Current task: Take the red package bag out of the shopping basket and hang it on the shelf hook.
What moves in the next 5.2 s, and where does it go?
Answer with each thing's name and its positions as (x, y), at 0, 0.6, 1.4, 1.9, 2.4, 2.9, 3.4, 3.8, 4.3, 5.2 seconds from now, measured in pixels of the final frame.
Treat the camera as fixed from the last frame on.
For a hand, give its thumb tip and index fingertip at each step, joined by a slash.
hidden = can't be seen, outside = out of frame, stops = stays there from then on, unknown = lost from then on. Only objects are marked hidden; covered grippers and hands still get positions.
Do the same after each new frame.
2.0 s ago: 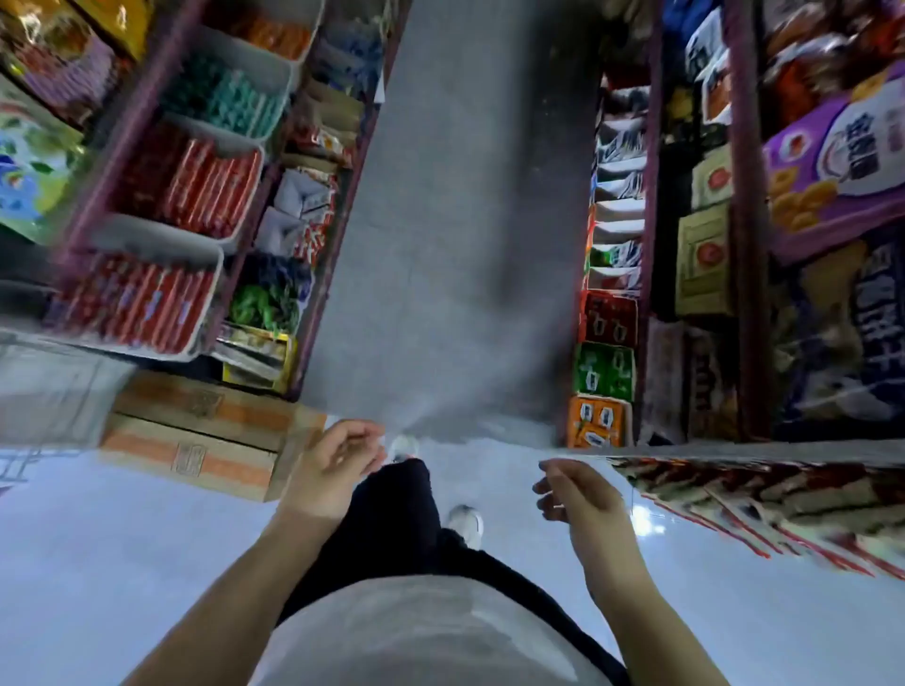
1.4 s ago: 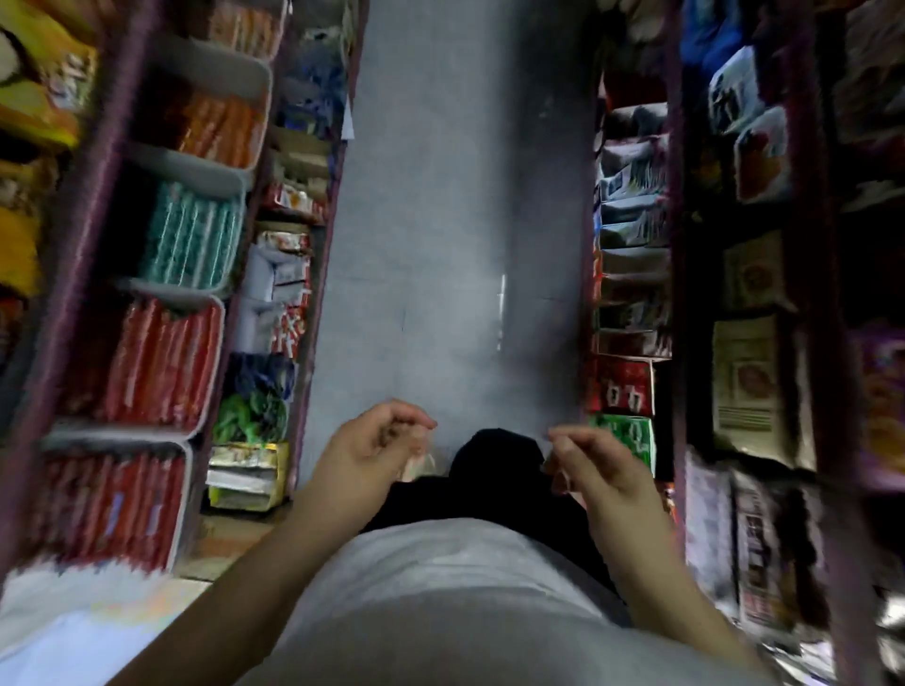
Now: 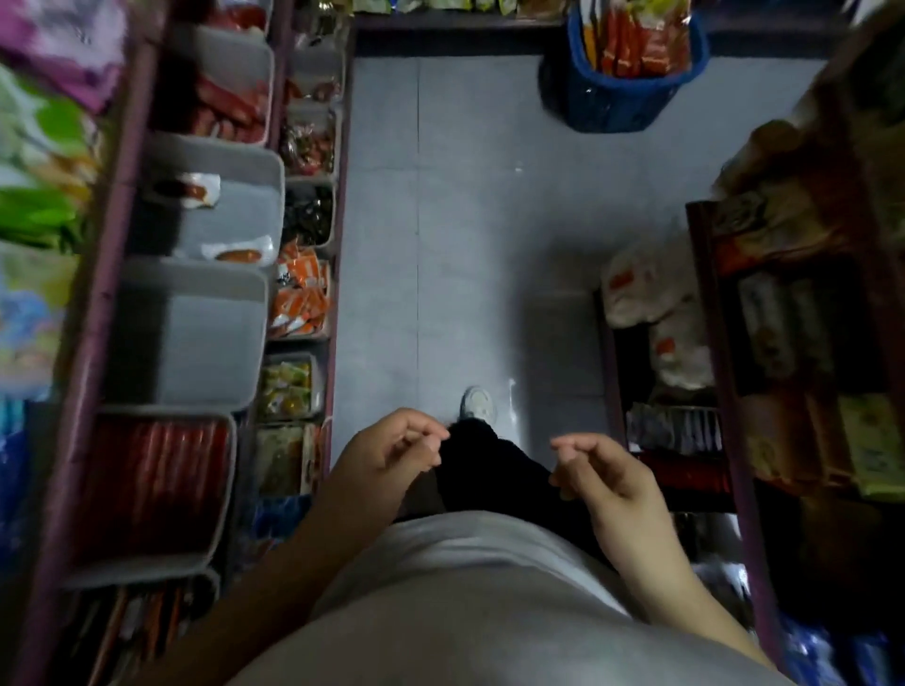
red crown-top snack bag with yellow stripe: hidden (653, 46) (653, 46) (653, 46) (645, 65) (650, 43) outside outside outside outside
red crown-top snack bag with green stripe: hidden hidden hidden (632, 21) (626, 45) outside outside outside outside outside
left hand: (435, 439)/(447, 440) (418, 1)/outside outside outside (633, 27)/(631, 23) outside outside outside outside outside
right hand: (561, 449)/(549, 452) outside outside (646, 2)/(643, 8) (647, 32)/(664, 37) (674, 11)/(670, 13) outside outside outside outside

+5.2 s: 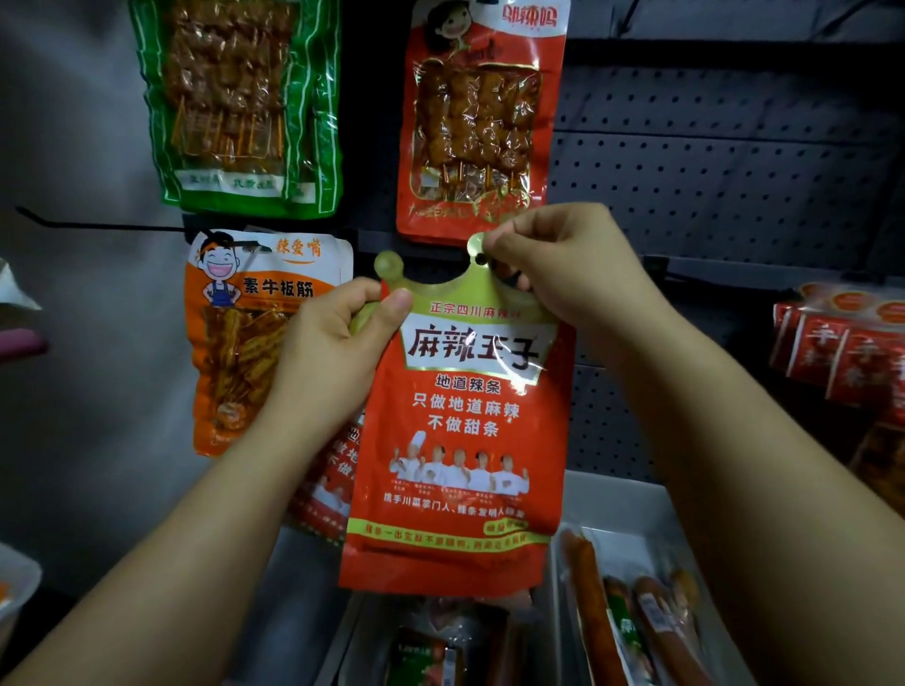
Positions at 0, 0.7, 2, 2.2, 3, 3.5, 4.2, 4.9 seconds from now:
red crown-top snack bag with yellow stripe: (460, 424) (465, 412) (452, 309) (452, 309) hidden hidden hidden hidden
red crown-top snack bag with green stripe: (332, 474) (352, 471) (397, 414) (425, 420) (451, 394) (459, 401) (484, 347) (486, 342)
left hand: (405, 287)/(401, 324) (415, 298)/(411, 329) (378, 293)/(380, 298) (406, 292)/(408, 295) (455, 284)/(419, 276) (456, 288)/(422, 265) (466, 311)/(446, 309) (460, 320)/(438, 304)
right hand: (488, 230)/(484, 253) (487, 245)/(492, 245) (515, 294)/(542, 262) (460, 297)/(456, 339) (485, 241)/(486, 273) (483, 244)/(486, 277) (524, 305)/(525, 315) (520, 314)/(541, 313)

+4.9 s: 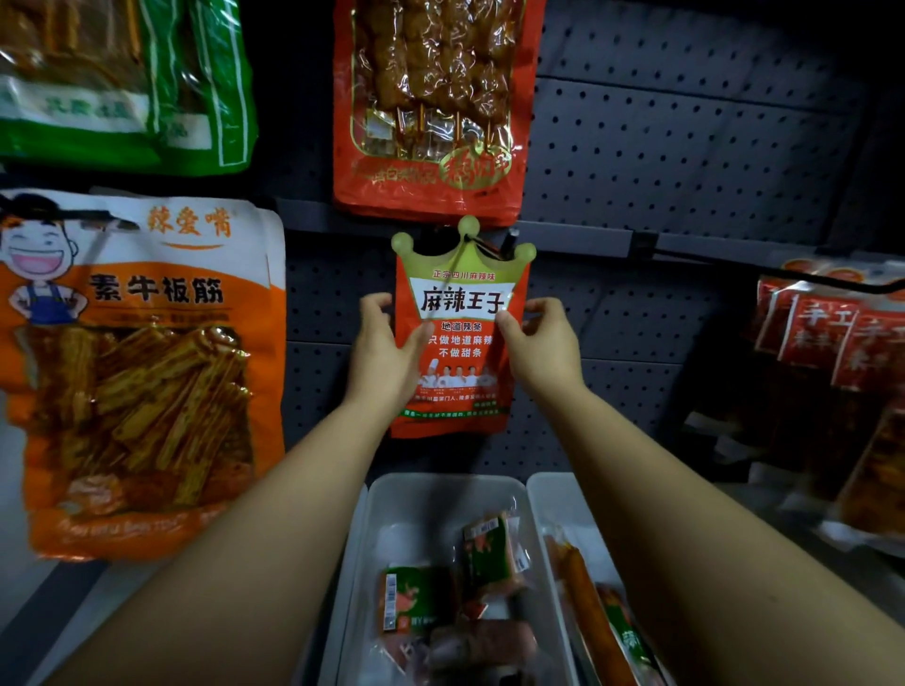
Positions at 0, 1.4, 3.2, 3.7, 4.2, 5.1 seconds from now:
red crown-top snack bag with green stripe: (457, 339) hidden (434, 278) stops
red crown-top snack bag with yellow stripe: hidden outside (729, 578) (520, 438) (545, 454) (508, 399)
red crown-top snack bag with green stripe: hidden outside (538, 669) (448, 623) (348, 572) (341, 563)
left hand: (428, 316)/(396, 296) outside (432, 448)/(443, 458) unknown
right hand: (501, 304)/(521, 301) outside (700, 400)/(752, 413) (520, 240)/(558, 279) (552, 246)/(593, 288) (498, 257)/(521, 274)

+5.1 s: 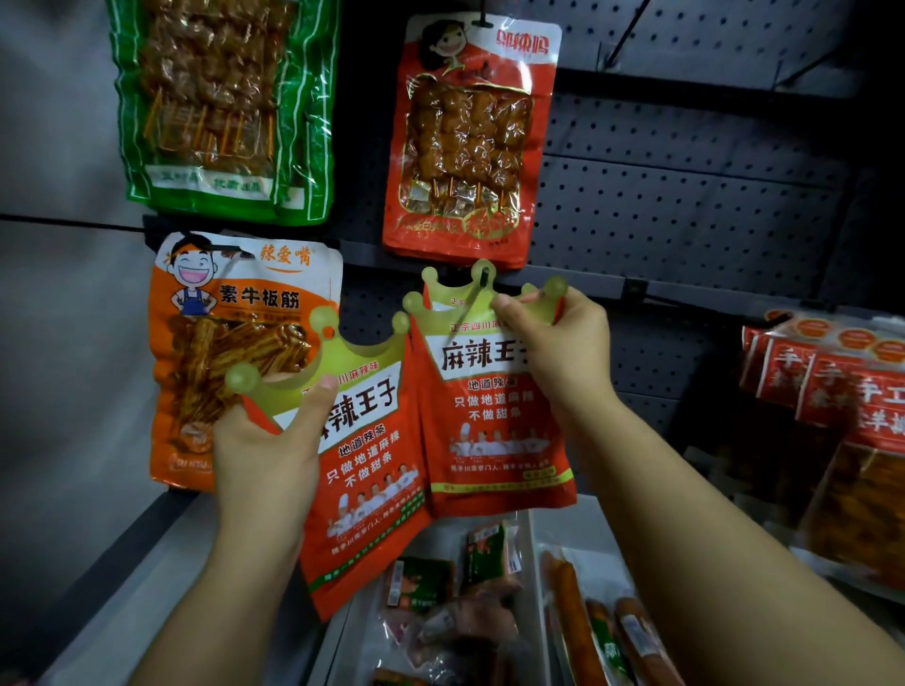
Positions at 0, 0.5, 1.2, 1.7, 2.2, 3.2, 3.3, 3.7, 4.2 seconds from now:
red crown-top snack bag with yellow stripe: (492, 396) (476, 363) (471, 315) hidden hidden hidden hidden hidden hidden
red crown-top snack bag with green stripe: (353, 460) (364, 431) (415, 440) (468, 430) (463, 430) (464, 391) (467, 384) (469, 365) (476, 373)
left hand: (327, 362)/(325, 368) (336, 337)/(335, 355) (394, 354)/(394, 363) (431, 310)/(423, 317) (442, 297)/(434, 314) (449, 297)/(442, 311) (452, 297)/(440, 305) (434, 330)/(421, 325) (441, 418)/(419, 390)
right hand: (489, 289)/(508, 303) (491, 303)/(504, 306) (501, 288)/(465, 321) (499, 297)/(533, 325) (495, 284)/(532, 309) (506, 346)/(508, 351) (510, 343)/(509, 349) (509, 330)/(520, 345) (546, 410)/(556, 413)

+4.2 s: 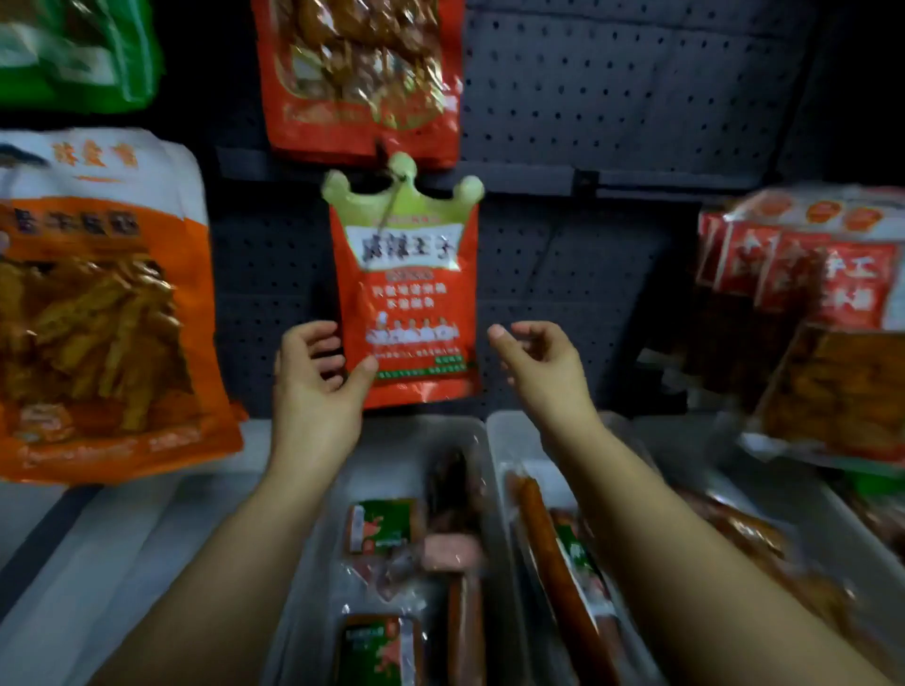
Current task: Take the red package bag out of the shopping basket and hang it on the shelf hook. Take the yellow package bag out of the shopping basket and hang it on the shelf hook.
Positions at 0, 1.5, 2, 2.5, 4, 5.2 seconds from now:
red crown-top snack bag with yellow stripe: hidden outside outside outside (470, 522) (371, 378)
yellow-topped Sujijin snack bag: hidden outside outside outside (729, 524) (568, 450)
left hand: (372, 355)/(341, 326) outside unknown
right hand: (493, 329)/(505, 331) outside outside outside (663, 392)/(677, 376) (563, 341)/(553, 319)

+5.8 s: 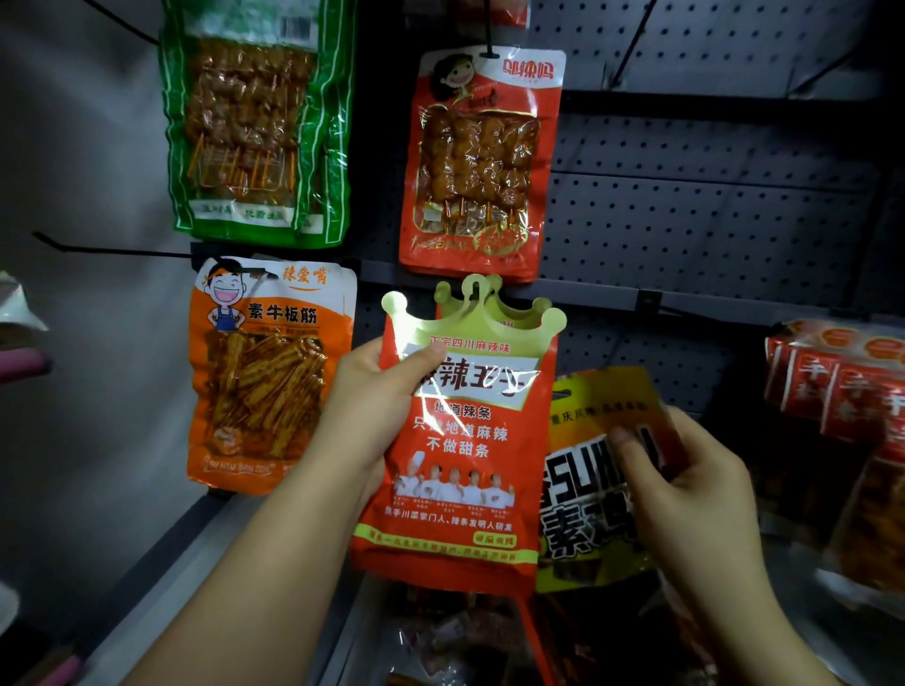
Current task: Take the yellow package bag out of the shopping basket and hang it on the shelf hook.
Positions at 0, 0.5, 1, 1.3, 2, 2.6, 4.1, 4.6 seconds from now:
red crown-top snack bag with yellow stripe: (460, 438) (471, 397) (483, 372) (482, 379) (523, 382) (523, 382) (523, 382) hidden
yellow-topped Sujijin snack bag: (611, 523) (622, 557) (626, 544) (631, 539) (755, 522) (707, 509) (642, 400) hidden
left hand: (447, 342)/(447, 346) (460, 322)/(455, 333) (470, 325)/(459, 334) (469, 389)/(427, 351) (673, 376)/(690, 373) (650, 361)/(648, 368) (606, 464)/(566, 406) outside
right hand: (613, 430)/(603, 410) (631, 463)/(617, 452) (652, 449)/(647, 462) (666, 436)/(657, 443) (868, 391)/(827, 414) (799, 363)/(762, 399) (669, 472)/(722, 409) outside

